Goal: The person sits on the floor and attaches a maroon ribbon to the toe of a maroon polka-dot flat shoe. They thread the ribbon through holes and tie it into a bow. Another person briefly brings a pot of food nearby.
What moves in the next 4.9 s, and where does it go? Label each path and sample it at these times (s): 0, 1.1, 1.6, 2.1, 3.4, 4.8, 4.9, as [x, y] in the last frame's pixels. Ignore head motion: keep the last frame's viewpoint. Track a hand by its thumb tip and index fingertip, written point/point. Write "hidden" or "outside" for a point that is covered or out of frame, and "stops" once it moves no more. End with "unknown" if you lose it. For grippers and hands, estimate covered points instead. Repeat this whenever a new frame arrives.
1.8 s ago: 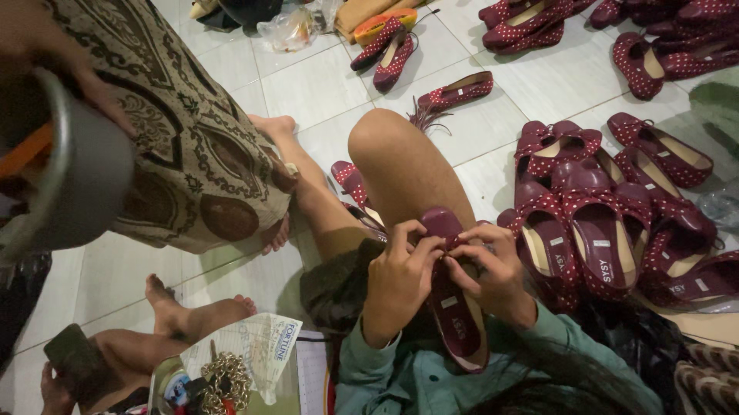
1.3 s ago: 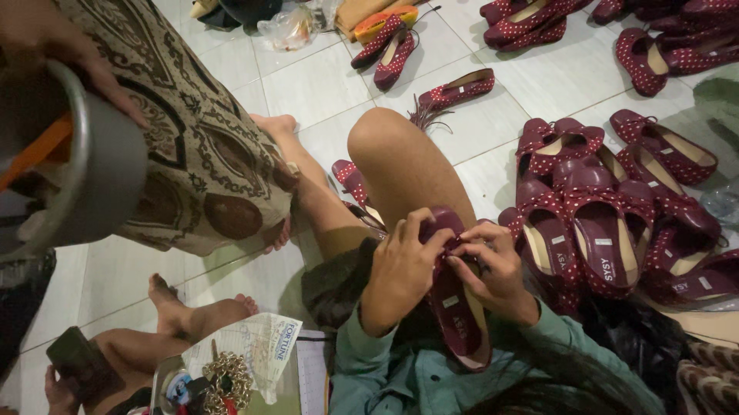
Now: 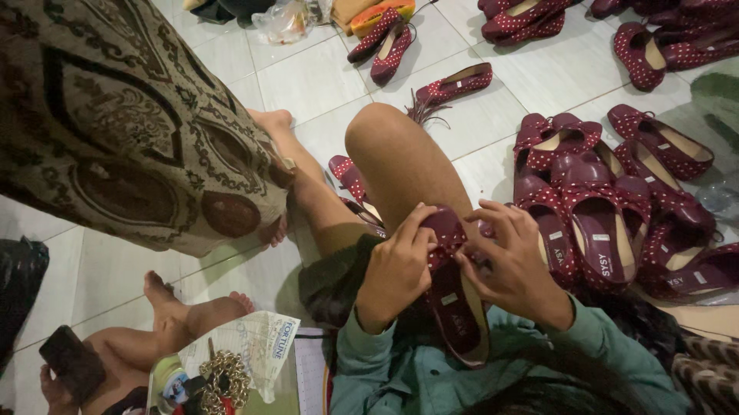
left hand: [428, 248]/[430, 234] [425, 247]/[425, 239] [431, 247]/[426, 242] [429, 242]/[425, 238] [436, 266]/[420, 244] [434, 257]/[424, 246] [432, 255]/[423, 242]
right hand: [461, 259]/[465, 243] [458, 264]/[464, 254] [454, 262]/[458, 256] [459, 265]/[462, 259] [472, 234]/[469, 220] [463, 254]/[468, 241] [462, 254]/[467, 242]

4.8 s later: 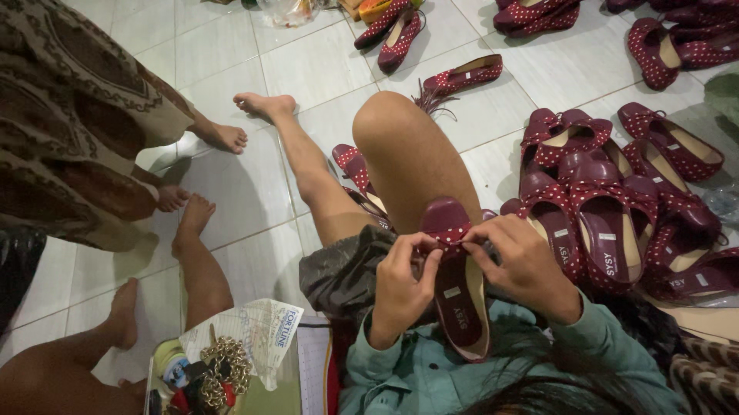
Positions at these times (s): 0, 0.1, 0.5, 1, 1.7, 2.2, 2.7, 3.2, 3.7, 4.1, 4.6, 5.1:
left hand: [438, 250]/[428, 240] [436, 248]/[427, 236] [434, 253]/[433, 238] [439, 253]/[438, 244] [441, 252]/[437, 240] [439, 240]/[430, 233] [436, 236]/[429, 230] [439, 242]/[430, 233] [432, 237]/[427, 232] [432, 235]/[426, 229] [432, 252]/[421, 247] [434, 248]/[427, 238]
right hand: [467, 249]/[473, 235] [466, 248]/[472, 236] [466, 251]/[471, 239] [460, 255]/[465, 242] [463, 251]/[467, 237] [464, 255]/[470, 243] [462, 254]/[468, 247] [458, 258]/[466, 250] [461, 259]/[467, 254] [463, 262]/[471, 253] [469, 242]/[472, 226] [462, 229]/[464, 224]

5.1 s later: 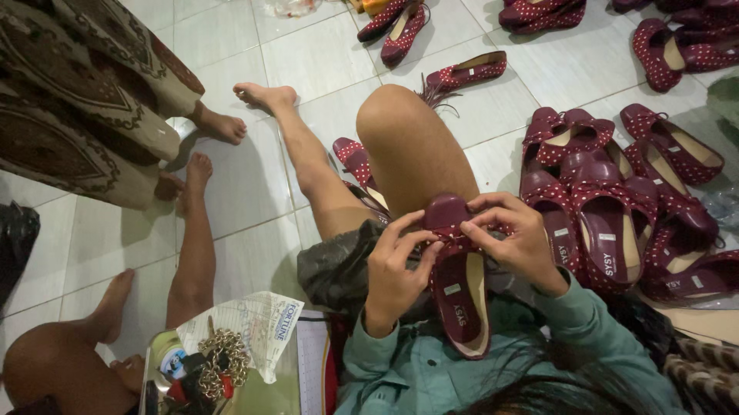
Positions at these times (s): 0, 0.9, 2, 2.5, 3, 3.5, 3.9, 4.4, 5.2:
left hand: [439, 245]/[432, 234] [449, 245]/[451, 232] [441, 245]/[435, 238] [432, 248]/[422, 242] [436, 245]/[428, 241] [434, 245]/[426, 242] [436, 247]/[429, 239] [437, 244]/[431, 239] [432, 246]/[427, 232]
right hand: [467, 227]/[469, 222] [469, 219]/[474, 220] [467, 240]/[471, 231] [473, 245]/[480, 233] [453, 247]/[458, 235] [454, 248]/[461, 234] [472, 251]/[475, 235] [455, 249]/[458, 237] [485, 240]/[485, 229]

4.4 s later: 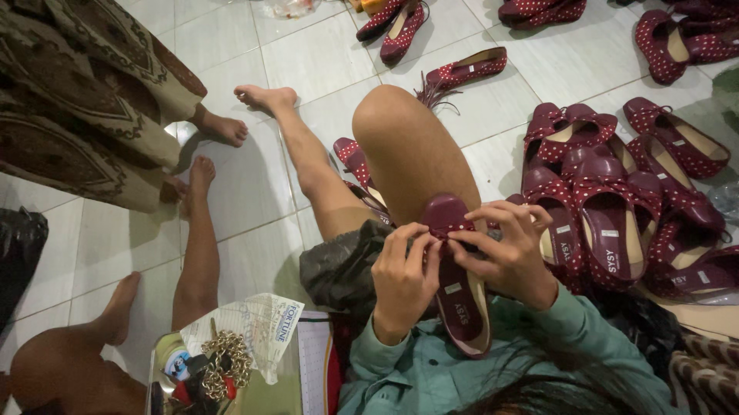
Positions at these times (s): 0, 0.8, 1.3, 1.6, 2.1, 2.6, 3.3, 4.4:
left hand: [435, 242]/[430, 236] [431, 244]/[425, 229] [433, 250]/[421, 224] [432, 252]/[424, 231] [442, 264]/[427, 230] stops
right hand: [454, 247]/[456, 235] [484, 237]/[484, 226] [479, 231]/[481, 221] [474, 228]/[475, 220] [468, 221]/[471, 219] [468, 217]/[468, 218] [478, 233]/[481, 225] [470, 232]/[477, 229]

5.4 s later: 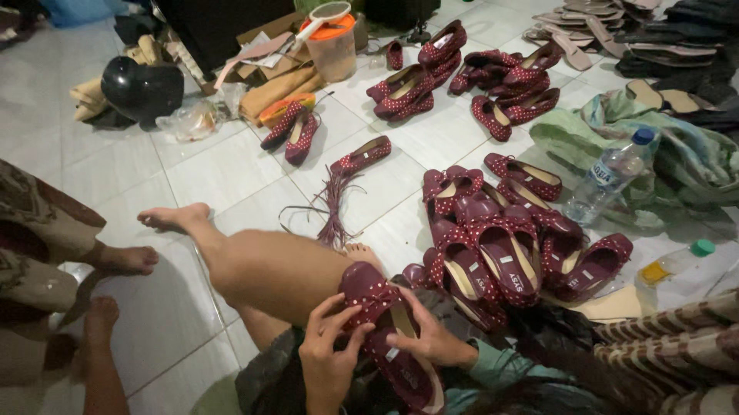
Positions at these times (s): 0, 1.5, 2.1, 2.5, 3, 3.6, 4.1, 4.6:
maroon polka-dot flat shoe: [390, 334] [533, 233] [540, 238] stops
left hand: [367, 325]/[353, 305] [149, 199]/[141, 237] [125, 253]/[105, 269] [135, 303]/[133, 272] [135, 287]/[142, 271] [131, 278]/[133, 265] [129, 277]/[130, 268] [117, 281]/[126, 267]
right hand: [391, 339]/[390, 288] [544, 210]/[556, 195] [399, 228]/[398, 215] [335, 254]/[342, 246] [333, 255]/[338, 251] [335, 251]/[339, 249] [330, 248]/[339, 244] [327, 247]/[336, 242]

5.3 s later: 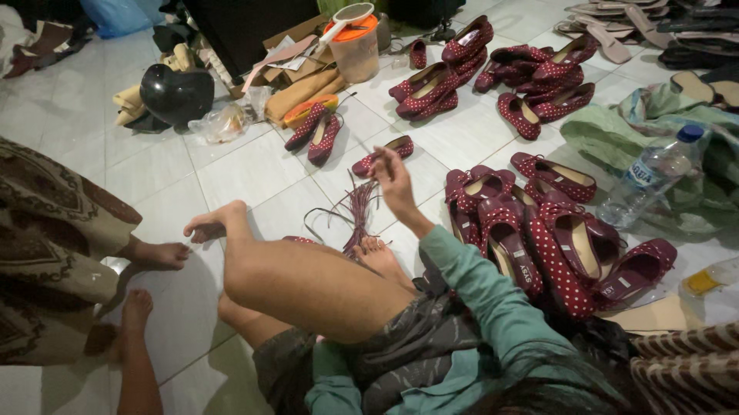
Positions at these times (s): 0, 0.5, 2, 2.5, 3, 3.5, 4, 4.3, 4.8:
maroon polka-dot flat shoe: [303, 241] [195, 268] [363, 302] [365, 298] [366, 291] [367, 282] [368, 276] [366, 275] [367, 281]
thin maroon ribbon: [367, 151] [460, 189] [426, 256] [407, 260] [435, 238] [434, 229] [432, 230] [406, 256] [371, 273]
left hand: [151, 285]/[165, 262] [148, 277]/[119, 275] [375, 325]/[355, 290] [367, 303]/[360, 285] [365, 297]/[365, 280] [363, 288]/[366, 274] [363, 287]/[362, 271] [363, 284]/[359, 270] [365, 290]/[365, 275]
right hand: [377, 165]/[372, 158] [466, 198]/[456, 199] [418, 267]/[428, 262] [424, 256]/[417, 253] [445, 237]/[437, 244] [440, 226]/[432, 229] [435, 228]/[421, 225] [405, 255]/[402, 247] [371, 274]/[368, 263]

